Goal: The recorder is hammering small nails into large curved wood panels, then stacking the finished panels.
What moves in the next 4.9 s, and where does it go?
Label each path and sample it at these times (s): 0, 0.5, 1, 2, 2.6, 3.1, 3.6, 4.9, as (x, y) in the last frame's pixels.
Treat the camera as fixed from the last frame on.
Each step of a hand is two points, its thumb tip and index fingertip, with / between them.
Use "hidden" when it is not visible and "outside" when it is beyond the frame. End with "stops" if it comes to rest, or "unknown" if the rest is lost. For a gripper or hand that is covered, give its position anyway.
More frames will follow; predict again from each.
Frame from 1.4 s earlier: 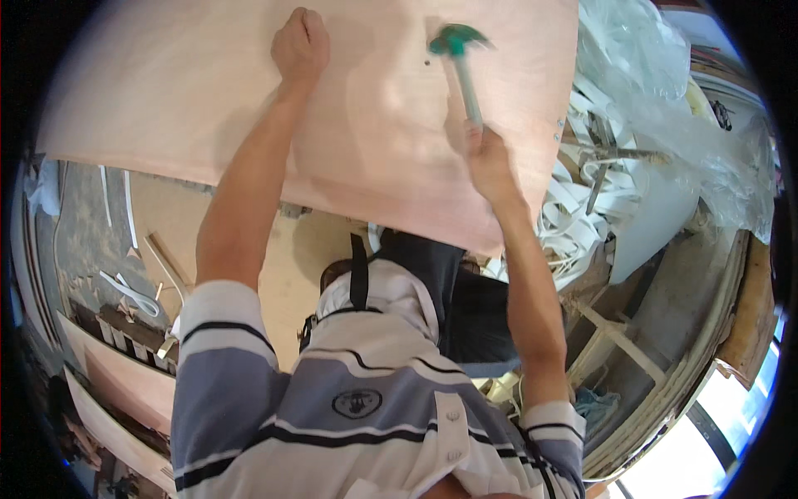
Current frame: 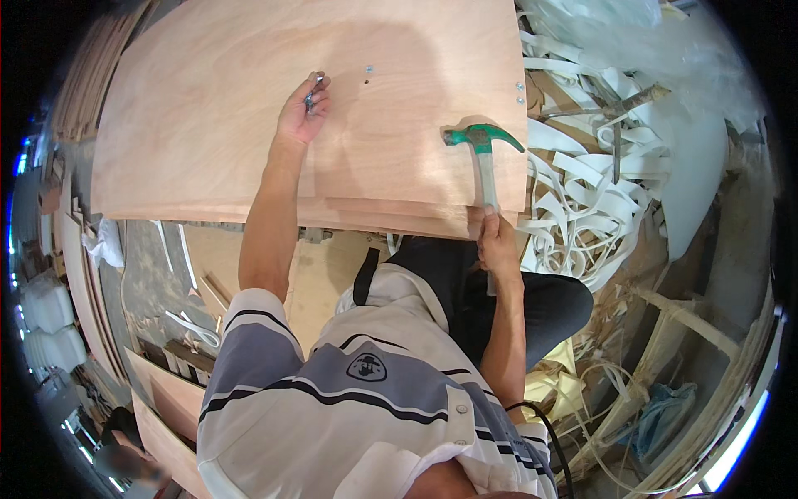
green claw hammer: (485, 175) (484, 174) (483, 174) (484, 173) (482, 172) (463, 144) (408, 91) (395, 93)
small silver nail: (320, 76) (363, 70) (361, 74) (365, 80) stops
left hand: (312, 76)/(325, 72) (361, 70)/(361, 72) (357, 71)/(359, 75) (362, 80)/(362, 80) (361, 79)/(359, 77) (279, 82)/(281, 95) (261, 90)/(265, 107) (259, 101)/(267, 113)
right hand: (490, 208)/(477, 225) (488, 209)/(477, 225) (488, 207)/(476, 222) (491, 206)/(483, 236) (489, 211)/(477, 225) (481, 186)/(482, 202) (429, 124)/(440, 127) (411, 140)/(417, 151)

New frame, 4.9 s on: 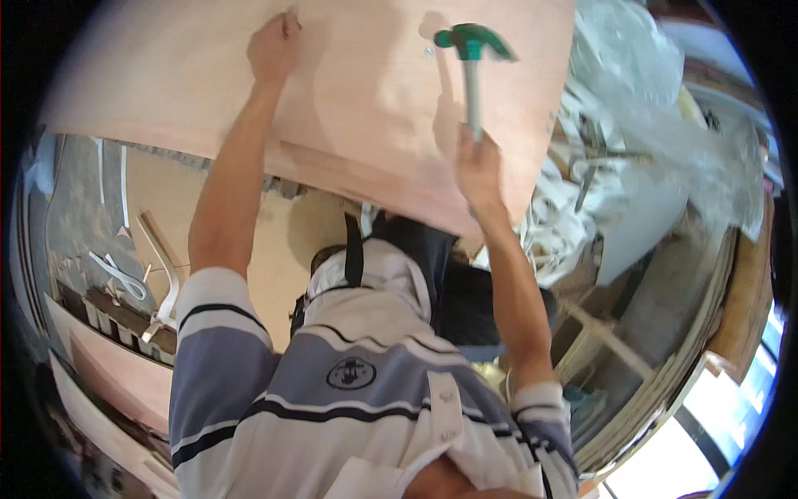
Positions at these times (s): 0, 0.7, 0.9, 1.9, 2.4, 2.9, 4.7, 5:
green claw hammer: (473, 82) (521, 114) (536, 146) (471, 79) (437, 141) (387, 238) (83, 74) (87, 62)
left hand: (303, 18)/(299, 36) outside/(297, 19) (308, 30)/(304, 42) (333, 122)/(329, 126) (483, 459)/(480, 472) unknown
right hand: (471, 135)/(466, 146) (513, 169)/(510, 171) (539, 187)/(538, 195) (492, 116)/(487, 116) (543, 343)/(534, 346) (414, 302)/(435, 316) (75, 82)/(85, 79) (85, 57)/(93, 50)

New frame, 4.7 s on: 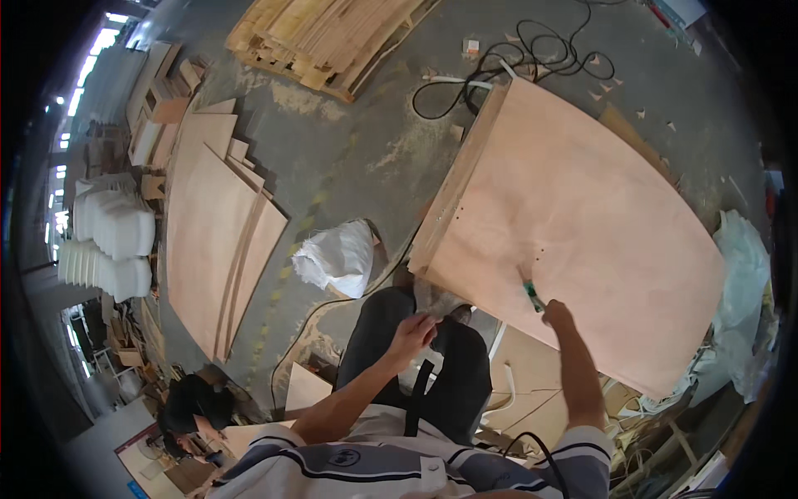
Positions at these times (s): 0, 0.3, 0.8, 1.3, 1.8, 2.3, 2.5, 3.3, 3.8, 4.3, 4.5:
green claw hammer: (537, 302) (558, 308) (552, 283) (573, 285) (545, 295) (552, 289) stops
left hand: (432, 319)/(439, 324) (492, 259)/(489, 258) (491, 252)/(489, 247) (500, 246)/(500, 241) (496, 242)/(494, 239) (494, 247)/(490, 244) (491, 248)/(489, 244) (491, 248)/(488, 245) (493, 244)/(490, 242) (497, 241)/(493, 236) (499, 238)/(493, 235)
right hand: (545, 317)/(547, 314) (566, 312)/(576, 313) (565, 281)/(572, 273) (581, 303)/(585, 310) (533, 312)/(533, 318) (534, 305)/(535, 309) (536, 305)/(532, 309) (536, 307)/(527, 312) (538, 304)/(529, 311) stops

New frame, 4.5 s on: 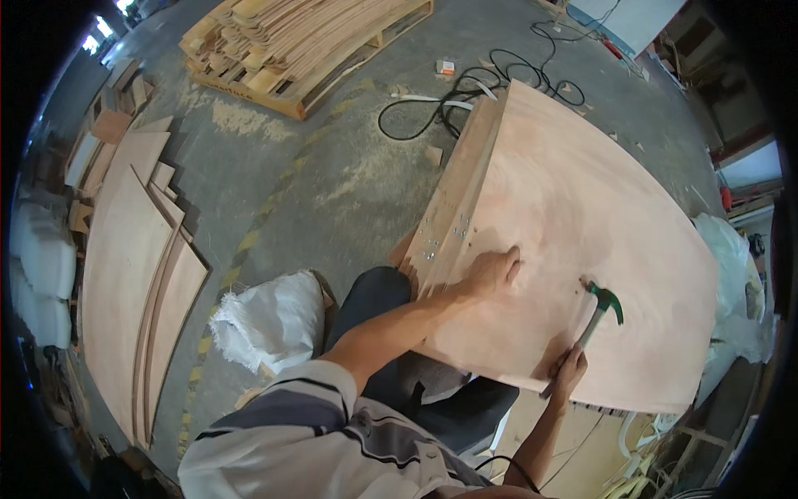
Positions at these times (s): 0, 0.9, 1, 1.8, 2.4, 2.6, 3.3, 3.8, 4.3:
green claw hammer: (591, 326) (561, 350) (553, 348) (562, 366) stops
small silver nail: hidden hidden hidden (557, 271) (575, 274) (580, 275) (579, 277) (577, 273) (577, 270)
left hand: (520, 264)/(511, 262) (427, 265)/(427, 262) (447, 250)/(446, 248) (552, 259)/(550, 255) (568, 260)/(570, 259) (575, 273)/(576, 271) (574, 273)/(572, 268) (572, 273)/(569, 265) (572, 268)/(562, 261)
right hand: (581, 344)/(568, 357) (546, 372)/(539, 381) (535, 375)/(533, 385) (543, 391)/(541, 394) (529, 387)/(525, 392) (535, 390)/(528, 397) (538, 388)/(525, 399) (535, 387)/(524, 398) (541, 385)/(530, 398)

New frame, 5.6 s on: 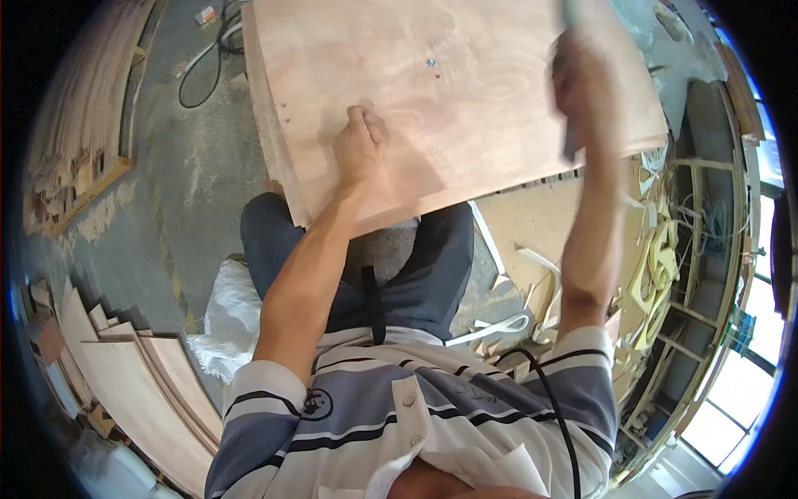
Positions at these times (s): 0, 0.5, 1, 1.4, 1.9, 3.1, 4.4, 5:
green claw hammer: (571, 25) (494, 65) (459, 85) (517, 101) (512, 94) (510, 96) (510, 104) (509, 105)
left hand: (367, 124)/(363, 112) (370, 118)/(364, 112) (367, 121)/(361, 116) (370, 115)/(367, 112) (377, 107)/(389, 105) (429, 73)/(426, 68) (426, 72)/(419, 69) (425, 72)/(418, 67)
right hand: (565, 53)/(562, 59) (500, 89)/(496, 114) (520, 86)/(530, 97) (520, 125)/(515, 142) (514, 119)/(507, 133) (511, 121)/(503, 141) stops

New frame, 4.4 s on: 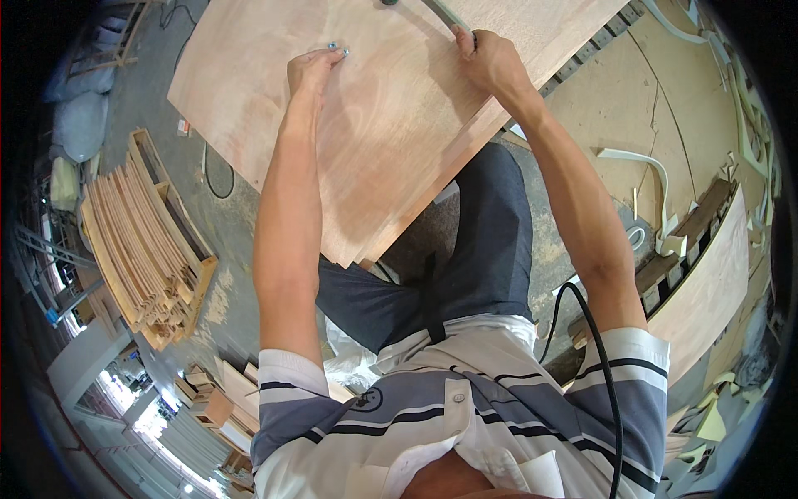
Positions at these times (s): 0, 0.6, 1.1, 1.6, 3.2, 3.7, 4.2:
green claw hammer: (443, 12) (444, 13) (436, 4) (442, 6) hidden hidden (456, 74)
left hand: (342, 53)/(339, 53) (342, 53)/(337, 52) (345, 49)/(340, 48) (336, 143)/(349, 151) (336, 160)/(348, 164) (342, 150)/(354, 155) (339, 150)/(349, 155)

